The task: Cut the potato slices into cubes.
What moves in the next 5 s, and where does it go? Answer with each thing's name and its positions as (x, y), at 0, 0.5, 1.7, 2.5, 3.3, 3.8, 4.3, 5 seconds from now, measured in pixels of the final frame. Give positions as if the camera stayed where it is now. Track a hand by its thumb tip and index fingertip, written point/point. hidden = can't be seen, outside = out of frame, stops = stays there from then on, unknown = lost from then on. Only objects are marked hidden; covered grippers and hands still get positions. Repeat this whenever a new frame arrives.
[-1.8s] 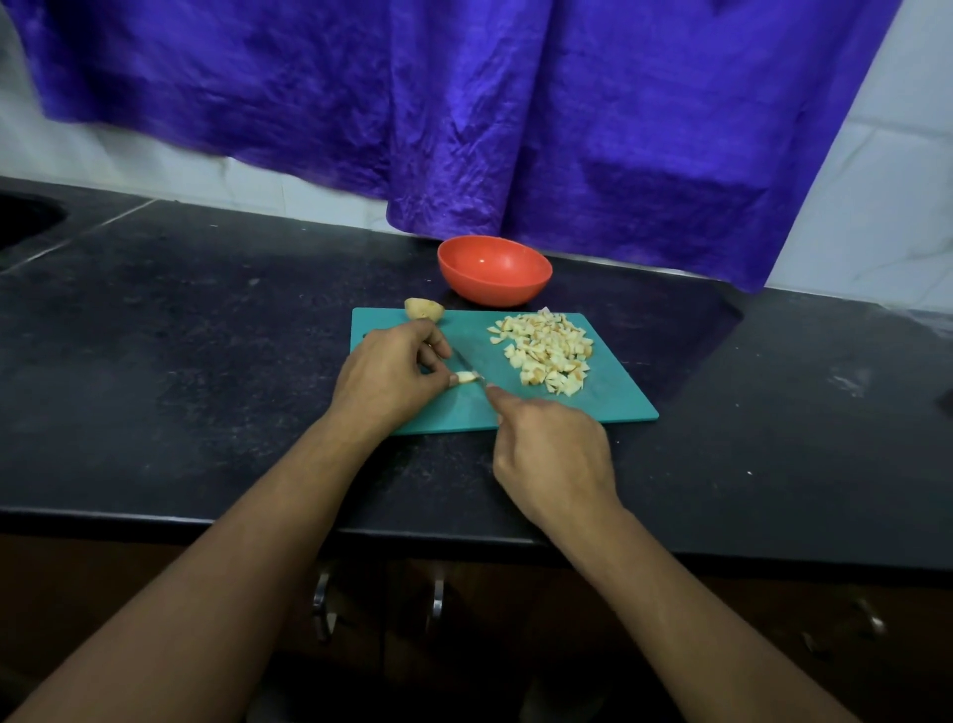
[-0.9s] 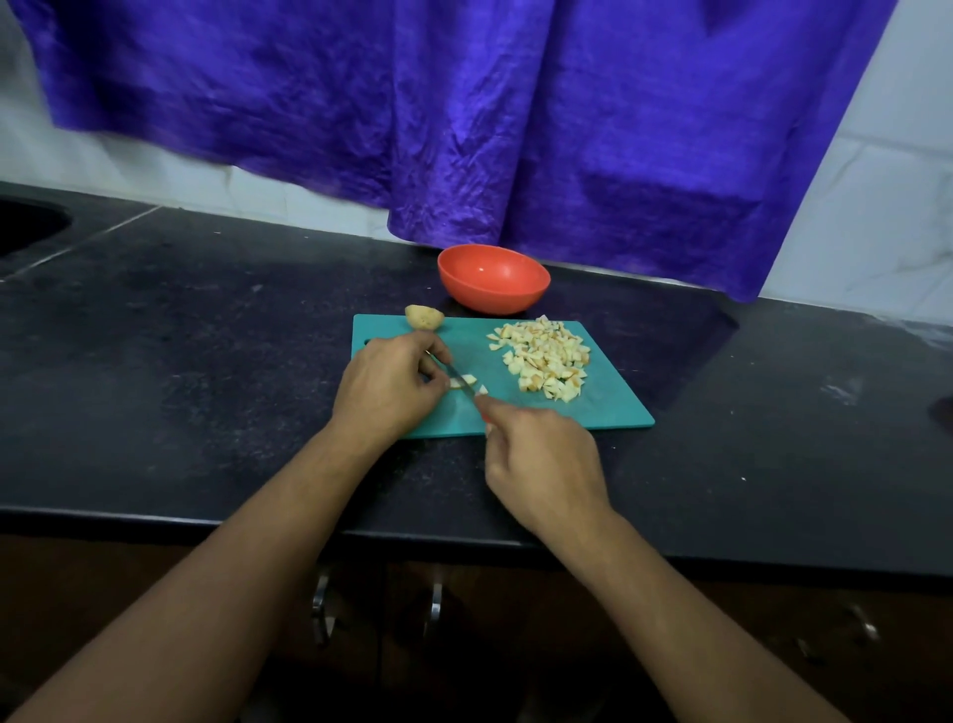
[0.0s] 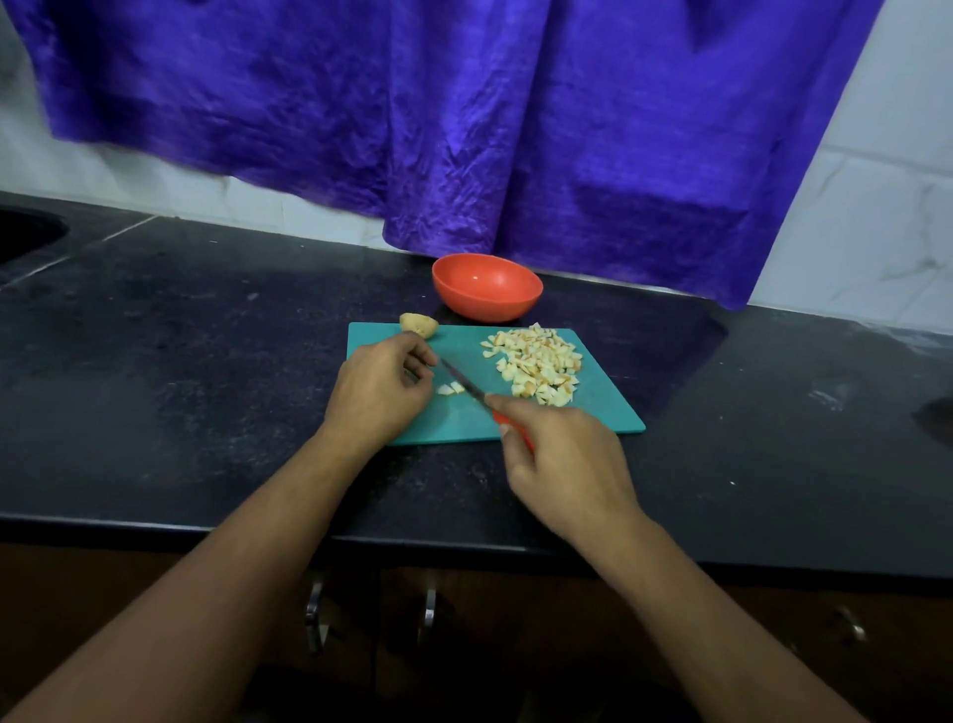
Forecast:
orange-handled knife: (482, 398) (494, 393) (516, 396) (522, 393) (477, 388) (474, 395) (473, 399) (461, 399)
left hand: (421, 377)/(433, 365) (434, 383)/(436, 376) (408, 374)/(422, 366) (443, 364)/(440, 361) (444, 382)/(445, 383) (443, 382)/(445, 383) (443, 381)/(445, 381) (437, 383)/(438, 373)
right hand: (500, 416)/(484, 379) (504, 407)/(491, 370) (538, 412)/(519, 381) (531, 406)/(524, 369) (491, 408)/(478, 370) (488, 410)/(474, 371) (486, 413)/(473, 373) (477, 419)/(463, 384)

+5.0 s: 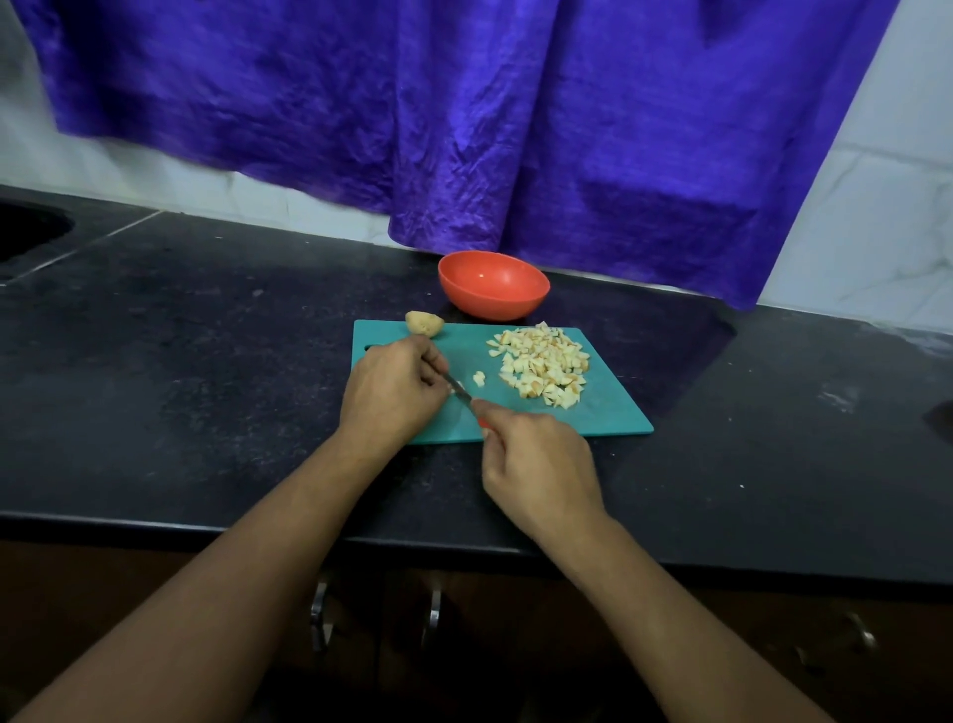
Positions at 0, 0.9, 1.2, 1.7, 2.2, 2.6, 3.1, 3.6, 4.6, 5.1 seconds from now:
orange-handled knife: (468, 400) (498, 393) (531, 387) (526, 389) (531, 387) (557, 377) (550, 380) (549, 382) (511, 399) (527, 393)
potato half: (424, 323) (424, 323) (424, 323) (424, 323) (424, 323) (424, 323) (429, 325) (430, 330) (451, 379) (453, 382)
left hand: (443, 383)/(444, 372) (418, 363)/(432, 356) (419, 375)/(441, 368) (445, 385)/(438, 371) (436, 370)/(444, 359) (488, 384)/(493, 376) (441, 321)/(434, 299) (433, 344)/(436, 330) (467, 377)/(452, 369) (469, 381)/(450, 368)
right hand: (484, 420)/(470, 384) (514, 411)/(499, 378) (541, 402)/(534, 365) (535, 403)/(530, 366) (541, 399)/(534, 365) (563, 391)/(564, 359) (555, 391)/(555, 361) (556, 392)/(557, 362) (530, 411)/(516, 382) (538, 404)/(530, 370)

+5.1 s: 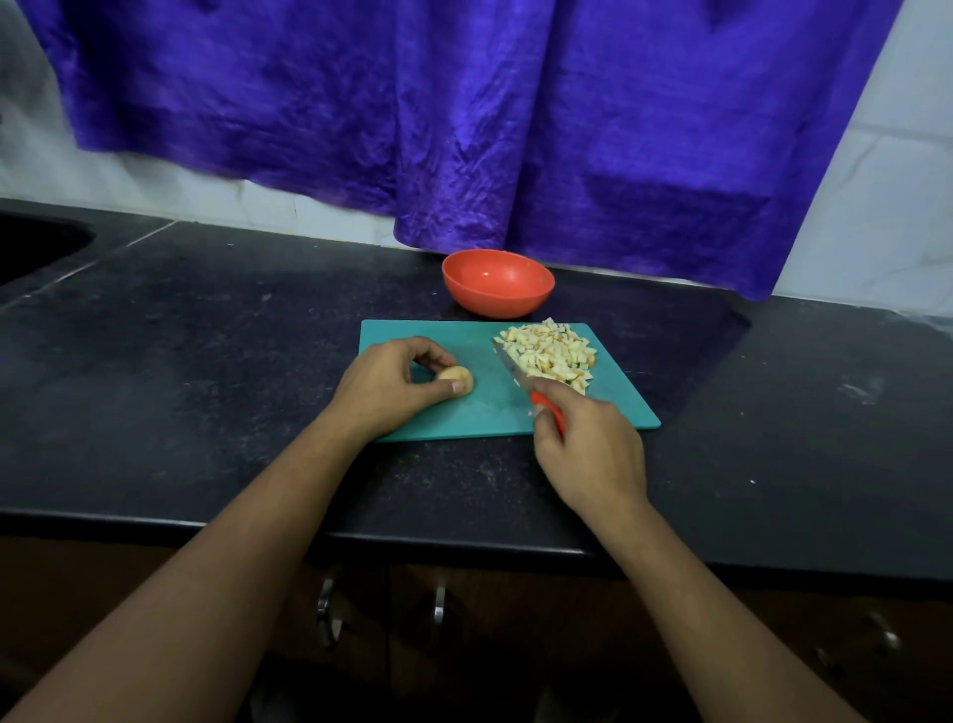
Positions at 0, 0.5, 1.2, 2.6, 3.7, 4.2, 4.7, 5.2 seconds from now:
orange-handled knife: (529, 389) (485, 382) (479, 387) (478, 392) (473, 378) (467, 389) (481, 386) (467, 378)
right hand: (539, 400)/(531, 366) (496, 397)/(491, 357) (490, 397)/(476, 358) (495, 412)/(478, 374) (480, 392)/(474, 351) (475, 405)/(464, 364) (488, 397)/(482, 358) (474, 394)/(467, 351)

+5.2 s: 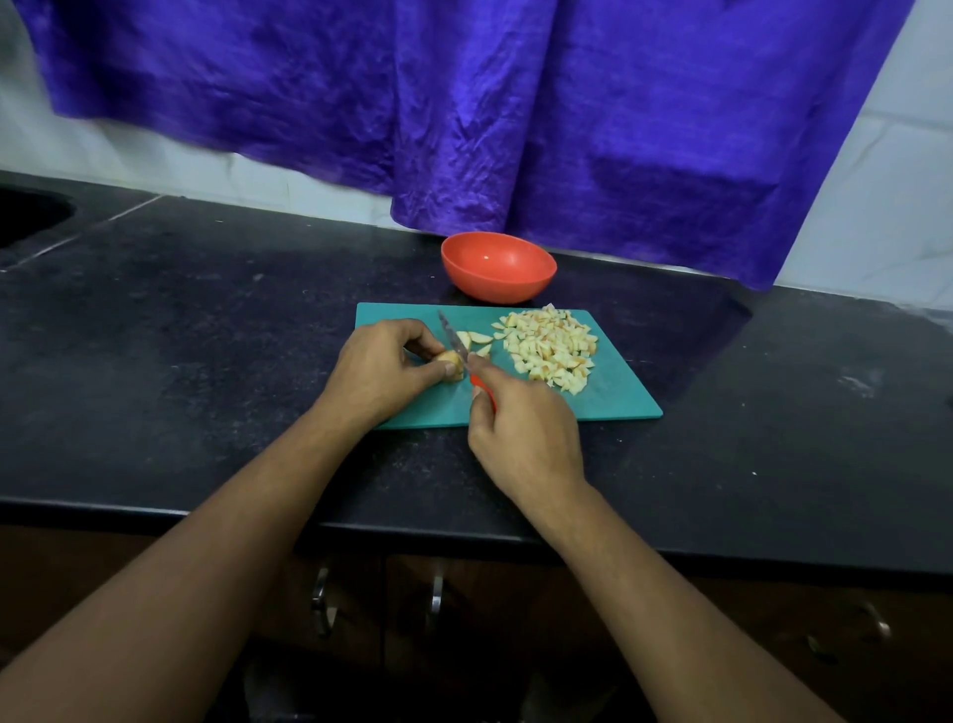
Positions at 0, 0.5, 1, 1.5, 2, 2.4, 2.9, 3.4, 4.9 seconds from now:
orange-handled knife: (468, 365) (467, 379) (496, 376) (461, 362) (462, 378) (491, 373) (458, 365) (461, 371) (458, 359)
right hand: (475, 381)/(468, 337) (475, 391)/(463, 353) (499, 385)/(495, 345) (464, 374)/(463, 330) (470, 395)/(460, 357) (496, 385)/(492, 343) (465, 378)/(462, 335) (464, 385)/(454, 340) (465, 383)/(461, 337)

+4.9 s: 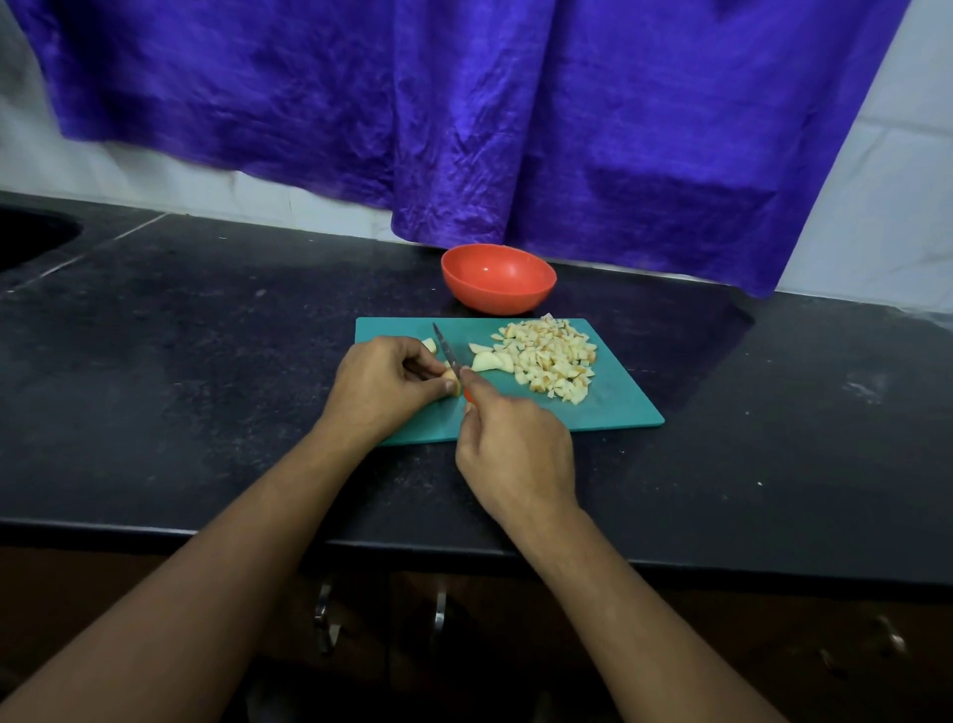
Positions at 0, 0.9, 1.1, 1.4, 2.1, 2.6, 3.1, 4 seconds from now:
left hand: (453, 386)/(443, 377) (454, 382)/(441, 349) (453, 385)/(441, 355) (450, 386)/(445, 377) (450, 385)/(442, 378) (456, 384)/(443, 382) (455, 385)/(444, 382) (463, 382)/(450, 361)

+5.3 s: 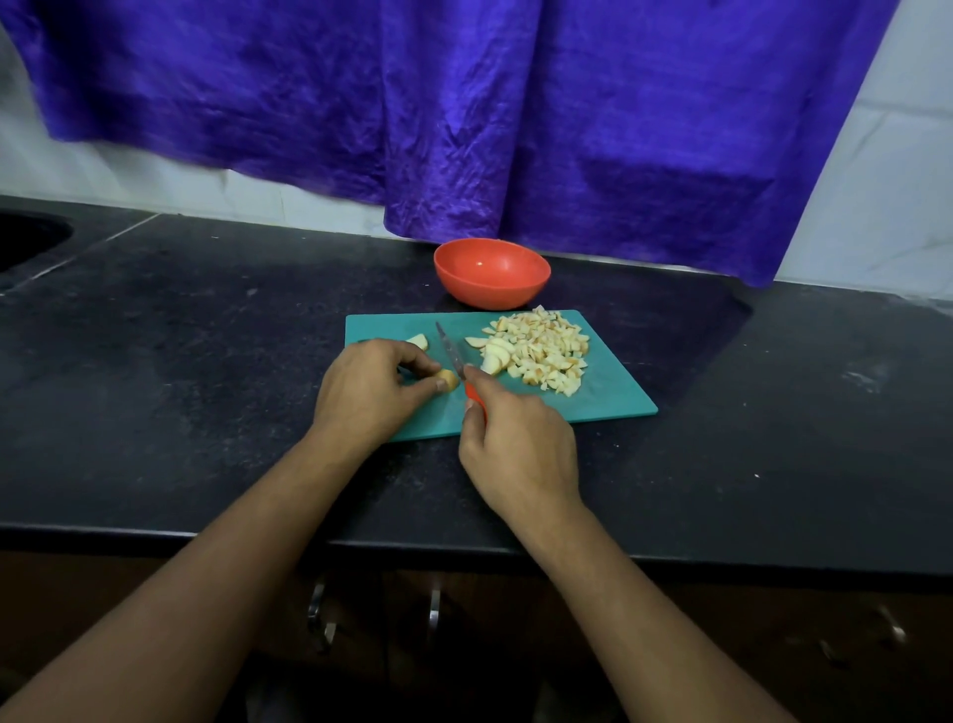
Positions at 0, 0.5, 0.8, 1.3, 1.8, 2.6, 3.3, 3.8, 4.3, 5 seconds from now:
orange-handled knife: (465, 376) (455, 385) (473, 383) (456, 385) (466, 400) (448, 386) (449, 388) (469, 381) (484, 386) (461, 389)
left hand: (450, 377)/(439, 368) (445, 378)/(438, 369) (444, 374)/(436, 366) (441, 373)/(436, 368) (439, 373)/(435, 366) (434, 376)/(432, 374) (428, 378)/(431, 377) (431, 376)/(430, 363) stops
right hand: (469, 394)/(468, 349) (465, 405)/(457, 361) (480, 397)/(477, 355) (466, 402)/(461, 356) (478, 411)/(468, 372) (461, 408)/(449, 359) (463, 407)/(451, 360) (475, 396)/(473, 351) (487, 395)/(487, 358) (468, 402)/(459, 357)

